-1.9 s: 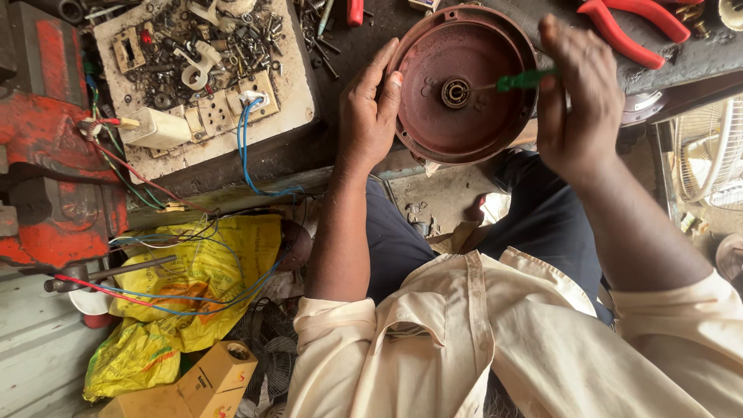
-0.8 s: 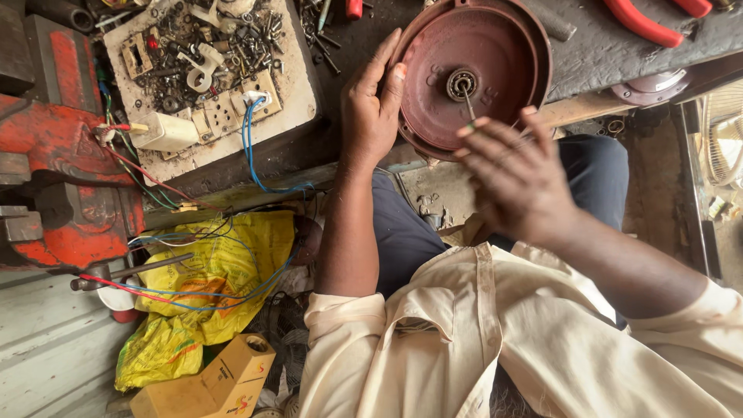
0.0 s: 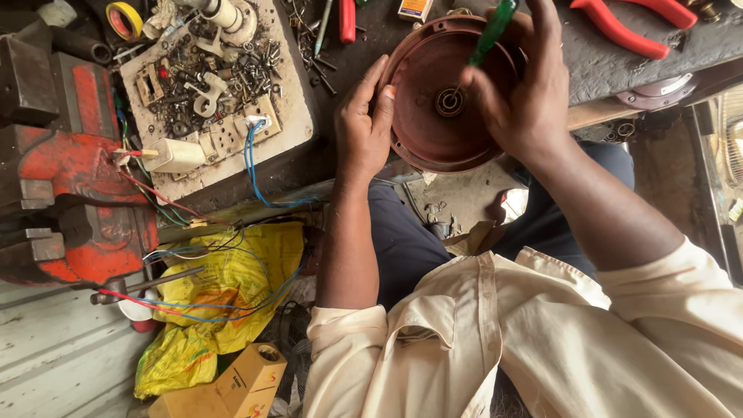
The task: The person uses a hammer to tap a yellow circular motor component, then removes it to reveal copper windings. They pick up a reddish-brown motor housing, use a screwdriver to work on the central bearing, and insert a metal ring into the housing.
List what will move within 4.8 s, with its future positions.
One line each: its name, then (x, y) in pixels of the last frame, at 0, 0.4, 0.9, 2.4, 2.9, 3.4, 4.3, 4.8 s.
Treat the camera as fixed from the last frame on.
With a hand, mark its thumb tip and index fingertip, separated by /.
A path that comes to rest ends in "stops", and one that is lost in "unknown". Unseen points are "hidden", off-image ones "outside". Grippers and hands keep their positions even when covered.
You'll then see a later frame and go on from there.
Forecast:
reddish-brown round motor housing: (456, 94) (450, 97) (447, 93) (513, 76) (497, 66) (481, 55) (498, 77) (495, 81)
green-handled screwdriver: (485, 44) (488, 89) (484, 101) hidden hidden outside stops
left hand: (391, 86)/(384, 57) (392, 87)/(384, 58) (388, 86)/(380, 59) (439, 55)/(427, 58) unknown
right hand: (467, 69)/outside (474, 90)/(494, 65) (475, 102)/(491, 89) unknown

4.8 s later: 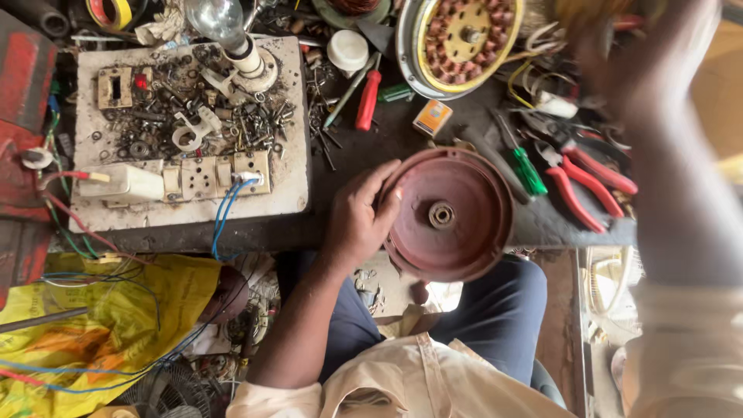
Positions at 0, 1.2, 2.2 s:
reddish-brown round motor housing: (446, 214) (444, 229) (444, 229)
brown cylindrical metal grease cup: hidden (412, 314) (454, 327)
left hand: (398, 188)/(395, 161) (377, 315)/(414, 288) (430, 340)/(435, 281)

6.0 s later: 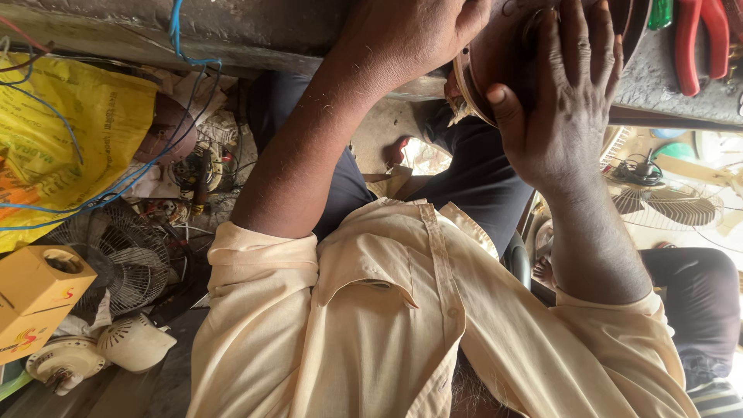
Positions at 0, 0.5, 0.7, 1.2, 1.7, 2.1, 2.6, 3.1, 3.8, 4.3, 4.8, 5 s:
right hand: (492, 86)/(556, 13) (471, 141)/(547, 39) (479, 142)/(537, 40) (484, 138)/(537, 26) (498, 115)/(548, 15) (499, 109)/(542, 30) (496, 111)/(541, 14) (510, 114)/(542, 34) (455, 144)/(530, 22) (501, 123)/outside (500, 116)/(539, 12) (499, 115)/(537, 22)

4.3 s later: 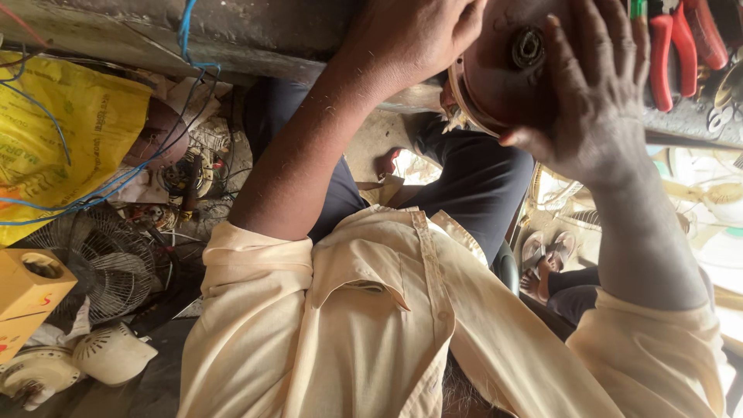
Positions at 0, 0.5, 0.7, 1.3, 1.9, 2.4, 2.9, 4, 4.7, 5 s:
reddish-brown round motor housing: (526, 51) (521, 50) (524, 50) (518, 49) (526, 49) (521, 52) hidden (503, 48) (505, 48) (511, 51)
right hand: (502, 135)/(555, 11) (500, 129)/(537, 34) (499, 128)/(535, 43) (486, 135)/(533, 29) (510, 101)/(543, 18) (506, 104)/(527, 32) (498, 127)/(522, 43) (480, 124)/(508, 32) (485, 122)/(507, 34) (484, 130)/(506, 48)

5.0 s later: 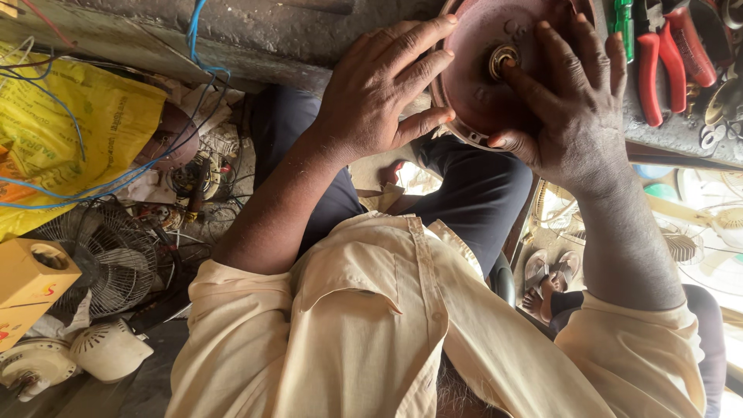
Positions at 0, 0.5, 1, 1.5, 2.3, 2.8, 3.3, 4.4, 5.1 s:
green-handled screwdriver: (623, 26) (623, 26) (623, 26) (677, 36) (652, 74) (658, 108) (731, 95) (551, 52) (540, 92)
right hand: (484, 139)/(506, 62) (486, 147)/(507, 73) (628, 68)/(699, 7) (679, 55)/outside (633, 70)/(720, 36) (656, 100)/outside (702, 81)/(733, 69) (550, 52)/outside (520, 69)/(569, 43)

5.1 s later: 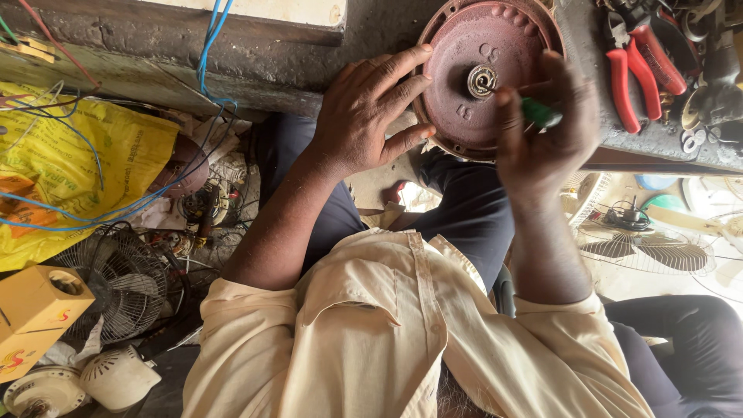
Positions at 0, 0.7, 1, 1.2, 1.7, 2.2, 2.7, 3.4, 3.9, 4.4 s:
reddish-brown round motor housing: (489, 78) (532, 72) (532, 72) (532, 72) (532, 72) (532, 72) (532, 72) (519, 70) (504, 83) (488, 72)
green-handled screwdriver: (528, 107) (487, 170) (473, 155) (474, 154) (483, 147) (470, 164) (547, 60) outside stops
left hand: (436, 130)/(424, 77) (464, 169)/(470, 141) (493, 162)/(506, 156) (517, 173)/(528, 157) (524, 182)/(543, 165) (506, 203)/(515, 189) (605, 84)/(614, 71) (485, 15)/outside (447, 148)/(428, 84) (492, 200)/(517, 175)
right hand: (504, 87)/(546, 62) (490, 199)/(507, 183) (503, 291)/(592, 205) (528, 255)/(566, 168) (569, 253)/(563, 171) (599, 229)/(551, 200) (629, 245)/(596, 202) (541, 232)/(568, 183) (502, 185)/(559, 140) (533, 149)/(570, 111)

